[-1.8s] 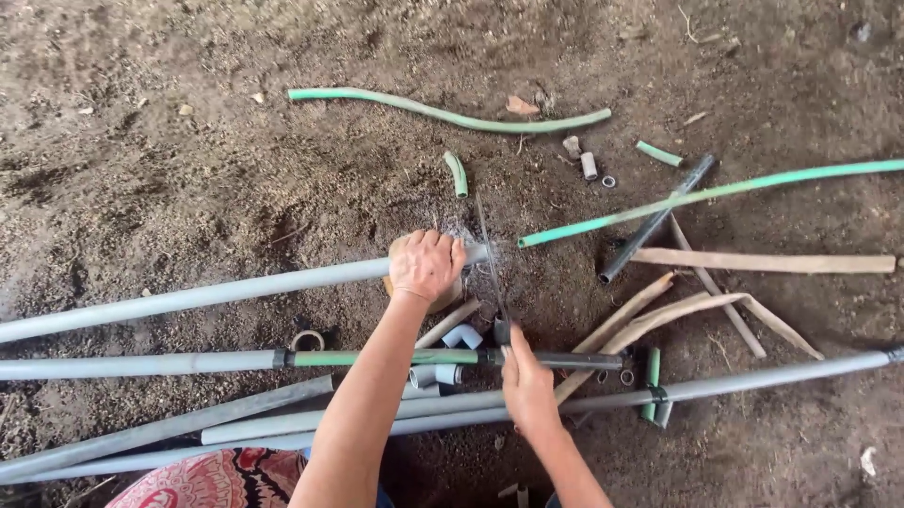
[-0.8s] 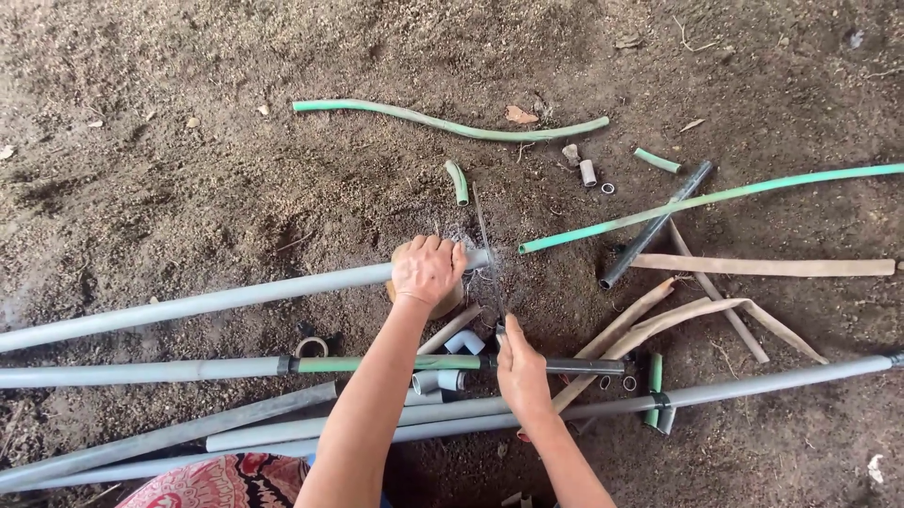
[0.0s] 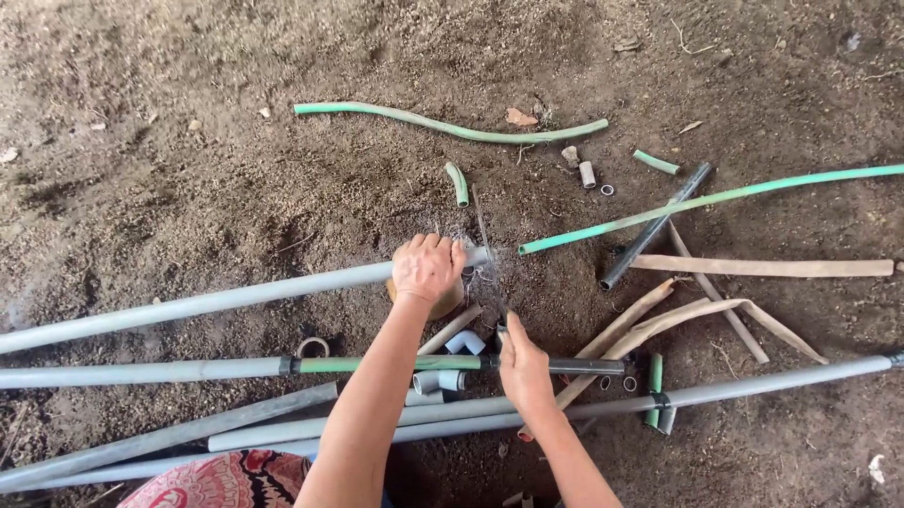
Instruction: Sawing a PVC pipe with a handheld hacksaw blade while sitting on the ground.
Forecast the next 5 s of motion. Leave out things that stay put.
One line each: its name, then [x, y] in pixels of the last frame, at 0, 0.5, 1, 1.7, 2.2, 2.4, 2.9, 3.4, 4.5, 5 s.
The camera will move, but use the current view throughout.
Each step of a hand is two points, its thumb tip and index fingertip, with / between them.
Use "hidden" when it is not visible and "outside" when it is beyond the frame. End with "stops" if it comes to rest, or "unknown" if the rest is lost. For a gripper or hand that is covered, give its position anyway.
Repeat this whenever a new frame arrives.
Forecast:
right hand: [505, 347]/[510, 316] [504, 354]/[510, 323] [507, 368]/[513, 332] [505, 347]/[511, 320] [507, 358]/[513, 325] [511, 374]/[519, 341] [509, 362]/[515, 328] [505, 346]/[512, 318] [508, 370]/[516, 338] [506, 357]/[513, 329]

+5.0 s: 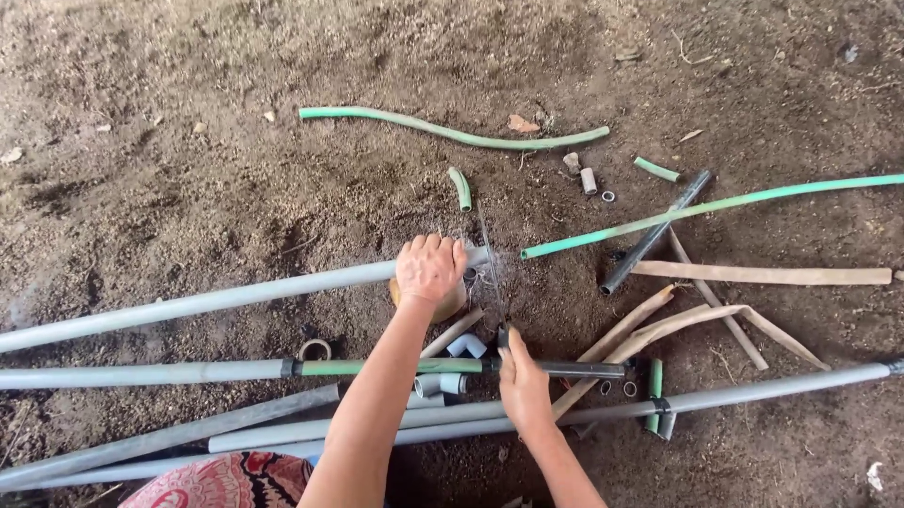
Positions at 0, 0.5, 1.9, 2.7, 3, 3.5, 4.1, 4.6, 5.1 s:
right hand: [505, 365]/[512, 336] [503, 357]/[510, 328] [503, 353]/[509, 322] [504, 360]/[510, 327] [506, 375]/[512, 343] [500, 348]/[506, 320] [499, 346]/[505, 318] [500, 354]/[506, 324] [503, 365]/[510, 335]

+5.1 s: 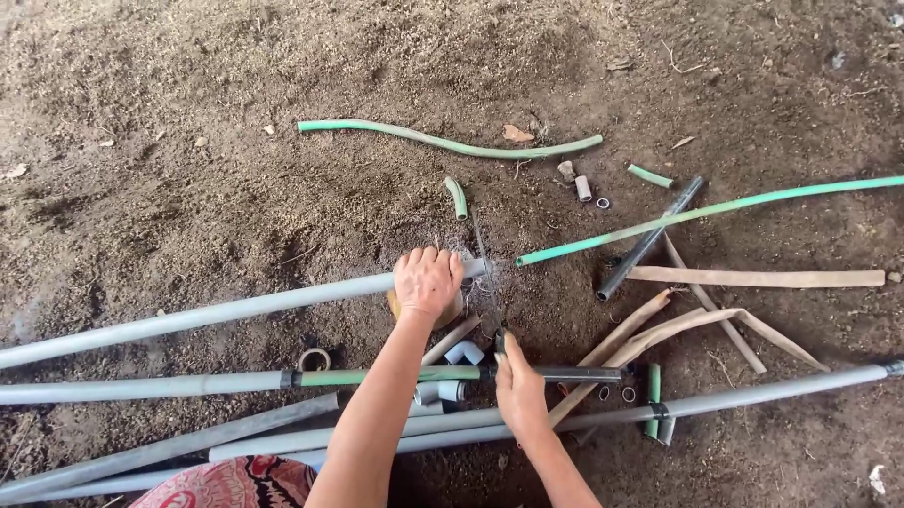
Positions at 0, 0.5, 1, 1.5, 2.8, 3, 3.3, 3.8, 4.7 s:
hacksaw blade with black handle: [492, 288] [495, 298] [493, 290] [492, 288] [489, 275] [486, 265] [488, 270] [488, 273] [500, 226]
long light gray PVC pipe: [247, 303] [246, 306] [248, 303] [249, 304] [248, 305] [251, 304] [249, 304] [252, 302] [268, 249]
left hand: [454, 253]/[442, 264] [454, 251]/[442, 262] [454, 251]/[443, 261] [454, 248]/[442, 259] [455, 251]/[445, 259] [454, 251]/[444, 259] [455, 250]/[445, 257] [455, 253]/[445, 262] [463, 242]/[455, 229]
right hand: [501, 367]/[508, 336] [504, 375]/[511, 344] [504, 371]/[512, 342] [502, 363]/[509, 334] [500, 342]/[509, 316] [496, 327]/[504, 302] [496, 333]/[505, 307] [497, 341]/[506, 316] [504, 273]/[512, 255]

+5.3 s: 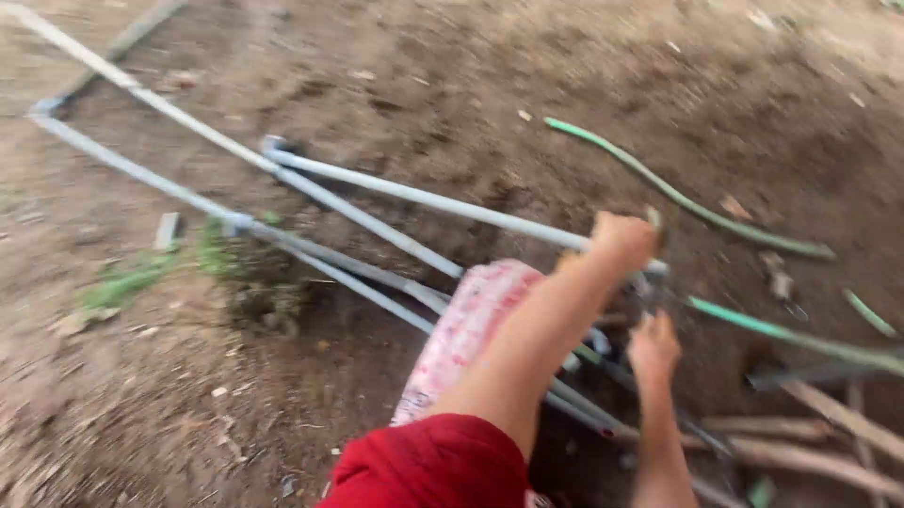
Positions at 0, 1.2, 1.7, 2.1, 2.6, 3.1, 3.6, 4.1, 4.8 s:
hacksaw blade with black handle: [651, 279] [521, 284] [521, 283] [521, 290] [521, 282] [520, 288] [520, 278] [521, 279] [522, 300]
long light gray PVC pipe: [452, 206] [292, 274] stops
left hand: [646, 248]/[638, 241] [495, 276]/[482, 262] stops
right hand: [642, 321]/[656, 311] [523, 341]/[531, 321] [523, 342]/[532, 322] [523, 350]/[532, 329] [520, 342]/[530, 321] [525, 352]/[534, 331] [522, 340]/[531, 317] [524, 339]/[532, 317] [528, 366]/[535, 344]

